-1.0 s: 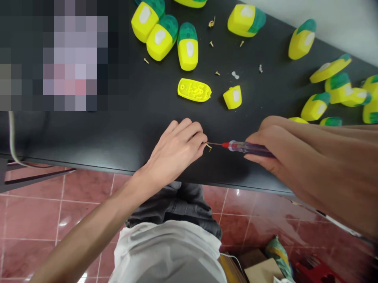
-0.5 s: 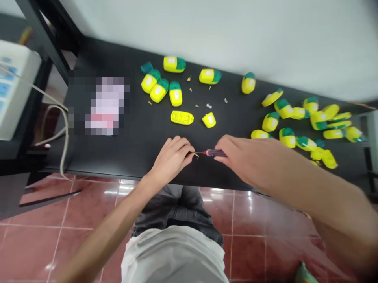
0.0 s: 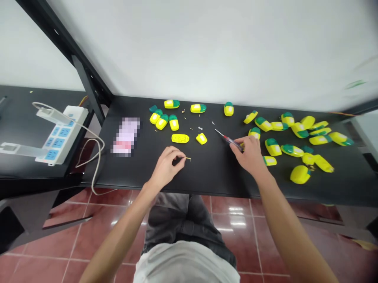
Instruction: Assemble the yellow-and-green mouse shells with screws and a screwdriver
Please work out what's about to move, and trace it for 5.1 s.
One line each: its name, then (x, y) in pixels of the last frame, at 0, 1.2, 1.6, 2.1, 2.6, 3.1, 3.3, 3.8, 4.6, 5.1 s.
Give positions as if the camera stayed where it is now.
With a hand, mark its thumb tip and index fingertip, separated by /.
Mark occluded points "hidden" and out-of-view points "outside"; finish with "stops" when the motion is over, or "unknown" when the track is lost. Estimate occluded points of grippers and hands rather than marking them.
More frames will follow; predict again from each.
red and purple screwdriver: (229, 140) hidden hidden hidden hidden hidden hidden (231, 139) (219, 159) (216, 165)
open yellow mouse shell base: (180, 138) (182, 141) (188, 126) (193, 124) (192, 126) (187, 127) (187, 129) (189, 136) stops
small brass metal piece: (188, 159) hidden (196, 124) (199, 125) (198, 123) (197, 125) (198, 126) (192, 146) (190, 166) (195, 167)
left hand: (183, 158)/(185, 160) (183, 147)/(182, 139) (198, 132)/(189, 123) (201, 131)/(199, 115) (199, 130)/(197, 115) (192, 129)/(194, 121) (190, 131)/(194, 126) (198, 142)/(195, 140) (195, 164)/(191, 164) (196, 166)/(196, 167)
right hand: (231, 141)/(234, 143) (200, 127)/(197, 126) (200, 126)/(197, 125) (200, 123)/(197, 123) (200, 122)/(198, 123) (200, 125)/(199, 124) (200, 125)/(199, 124) (196, 140)/(190, 143) (220, 160)/(213, 156) (217, 166)/(211, 166)

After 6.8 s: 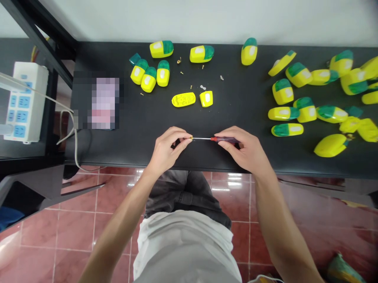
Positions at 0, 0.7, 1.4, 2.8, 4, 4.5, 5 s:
red and purple screwdriver: (219, 139) (221, 121) stops
small brass metal piece: (192, 138) (196, 140) (195, 140) (195, 142) (183, 133) (192, 140) (194, 146)
left hand: (191, 140)/(193, 140) (188, 137)/(182, 134) (185, 136)/(179, 133) (182, 132)/(180, 129) (185, 138)/(183, 132) (191, 144)/(193, 142) (194, 147)/(195, 147)
right hand: (217, 142)/(212, 140) (205, 139)/(205, 137) (194, 141)/(193, 141) (193, 145)/(196, 139) (189, 133)/(184, 138) (195, 142)/(192, 146) (196, 146)/(195, 150)

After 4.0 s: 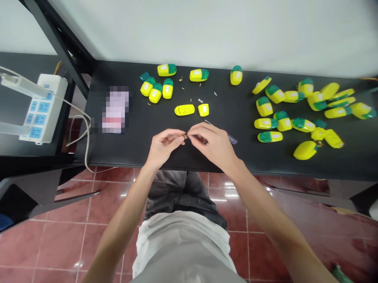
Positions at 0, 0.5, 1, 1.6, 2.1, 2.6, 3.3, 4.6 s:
small brass metal piece: (186, 136) (193, 143) (195, 148) (194, 147) stops
left hand: (188, 139)/(185, 135) (192, 145)/(193, 144) (194, 149)/(195, 150) (196, 148)/(196, 147) (195, 148)/(195, 148) (195, 149)/(195, 149) (190, 146)/(192, 146) (192, 144)/(194, 146)
right hand: (191, 136)/(186, 140) (196, 144)/(192, 148) (195, 149)/(195, 153) (196, 146)/(199, 156) (195, 146)/(202, 156) (197, 146)/(198, 152) (198, 145)/(196, 150) (199, 145)/(198, 148)

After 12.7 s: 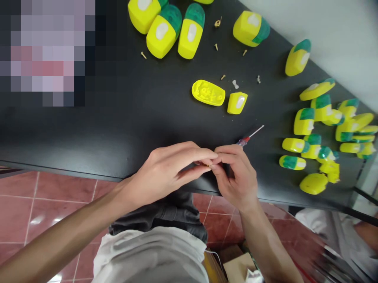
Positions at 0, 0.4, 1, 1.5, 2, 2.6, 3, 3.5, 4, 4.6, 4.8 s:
small brass metal piece: hidden hidden hidden (210, 166) (209, 165) (207, 162) (208, 159) (206, 162) (204, 157) (199, 154) (198, 154)
left hand: (206, 168)/(222, 164) (208, 169)/(223, 168) (208, 168)/(219, 162) (208, 168)/(217, 165) (207, 168)/(218, 164) (207, 167)/(216, 161) (209, 170)/(219, 157) (207, 168)/(212, 160) (204, 162)/(208, 157) (199, 156)/(201, 154) (198, 156)/(200, 154)
right hand: (211, 161)/(209, 166) (213, 161)/(209, 167) (211, 159)/(209, 166) (213, 158)/(209, 166) (212, 158)/(210, 166) (210, 156)/(208, 165) (213, 155)/(212, 163) (212, 157)/(209, 165) (209, 154)/(205, 161) (204, 154)/(201, 158) (203, 152)/(201, 157)

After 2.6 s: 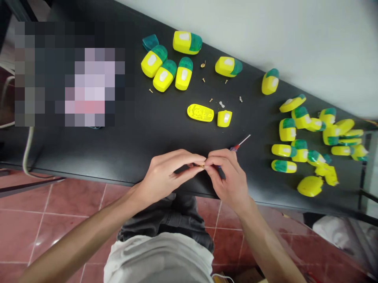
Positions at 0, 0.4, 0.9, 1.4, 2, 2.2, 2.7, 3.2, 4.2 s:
red and purple screwdriver: (235, 148) (235, 148) (235, 148) (235, 148) (235, 148) (235, 148) (235, 148) (233, 152) (239, 167)
small brass metal piece: (203, 166) (203, 164) (202, 166) (201, 162) (198, 161) (197, 161) (198, 161) stops
left hand: (203, 169)/(209, 164) (204, 172)/(211, 161) (203, 170)/(206, 163) (201, 166)/(204, 162) (198, 162)/(199, 161) (197, 162)/(199, 161) (196, 161)/(196, 165) stops
right hand: (206, 161)/(205, 168) (209, 161)/(207, 166) (207, 162)/(204, 168) (205, 160)/(202, 166) (202, 160)/(200, 164) (201, 159)/(200, 163) (200, 159)/(199, 164) (224, 168)/(218, 161) (264, 170)/(253, 168)

